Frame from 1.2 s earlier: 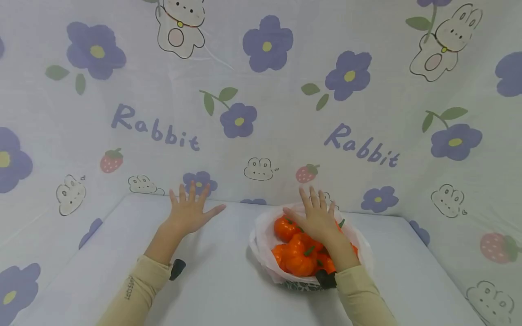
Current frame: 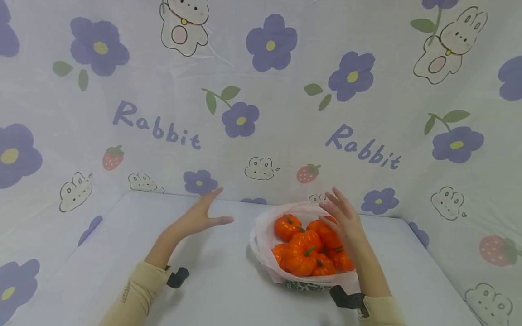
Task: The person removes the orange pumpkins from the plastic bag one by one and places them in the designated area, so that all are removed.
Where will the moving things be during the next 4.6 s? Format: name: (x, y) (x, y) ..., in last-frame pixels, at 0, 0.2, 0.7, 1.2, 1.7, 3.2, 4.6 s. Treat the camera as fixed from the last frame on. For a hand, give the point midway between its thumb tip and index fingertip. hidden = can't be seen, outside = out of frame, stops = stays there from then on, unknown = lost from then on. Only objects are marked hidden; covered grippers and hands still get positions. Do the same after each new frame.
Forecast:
left hand: (235, 199) (237, 201) (242, 207) (250, 210) (261, 214) (299, 233) (300, 243)
right hand: (329, 191) (336, 193) (356, 202) (375, 215) (379, 226) (367, 239) (364, 238)

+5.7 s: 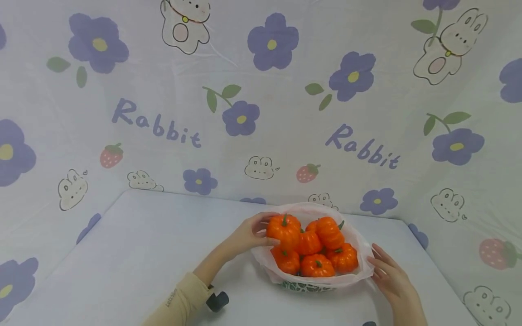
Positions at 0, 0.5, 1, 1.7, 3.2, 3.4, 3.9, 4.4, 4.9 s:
small orange pumpkin: (284, 232) (261, 215) (242, 206) (226, 212) (215, 216) stops
left hand: (282, 221) (262, 208) (245, 201) (231, 206) (221, 208) (220, 206) (220, 199) (221, 193) (233, 189)

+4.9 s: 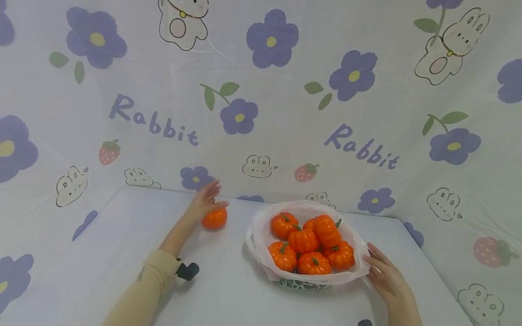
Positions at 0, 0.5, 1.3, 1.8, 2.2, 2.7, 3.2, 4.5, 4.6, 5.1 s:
left hand: (231, 189) (247, 189) (278, 198) (293, 203) (302, 206) (318, 212) (324, 218) stops

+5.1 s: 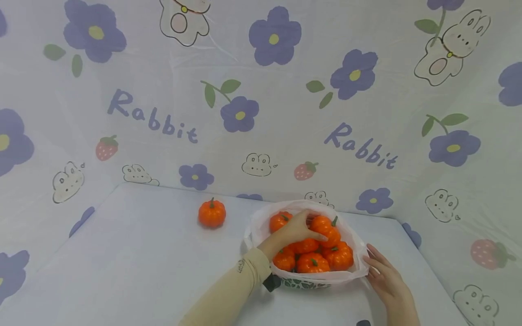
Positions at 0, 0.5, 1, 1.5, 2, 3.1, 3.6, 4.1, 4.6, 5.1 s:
small orange pumpkin: (325, 231) (321, 225) (308, 217) (292, 206) (272, 198) (218, 190) (194, 190) (184, 200) (183, 208) (185, 209)
left hand: (323, 220) (318, 214) (306, 209) (291, 199) (273, 193) (222, 186) (201, 188) (190, 197) (191, 202) (192, 203)

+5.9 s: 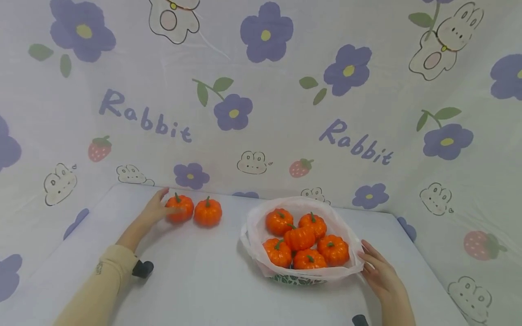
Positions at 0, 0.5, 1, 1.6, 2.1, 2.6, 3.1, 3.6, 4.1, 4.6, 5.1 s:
left hand: (188, 194) (191, 183) (207, 180) (240, 187) (262, 204) (276, 219) (279, 231) (279, 235) stops

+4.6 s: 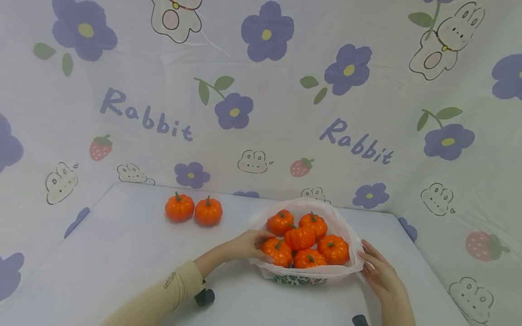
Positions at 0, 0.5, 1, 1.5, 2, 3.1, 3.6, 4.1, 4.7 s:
small orange pumpkin: (277, 253) (277, 250) (278, 239) (264, 218) (242, 201) (182, 188) (158, 188) (151, 196) (149, 205)
left hand: (279, 241) (280, 237) (278, 225) (266, 208) (246, 193) (189, 183) (168, 183) (161, 191) (159, 199)

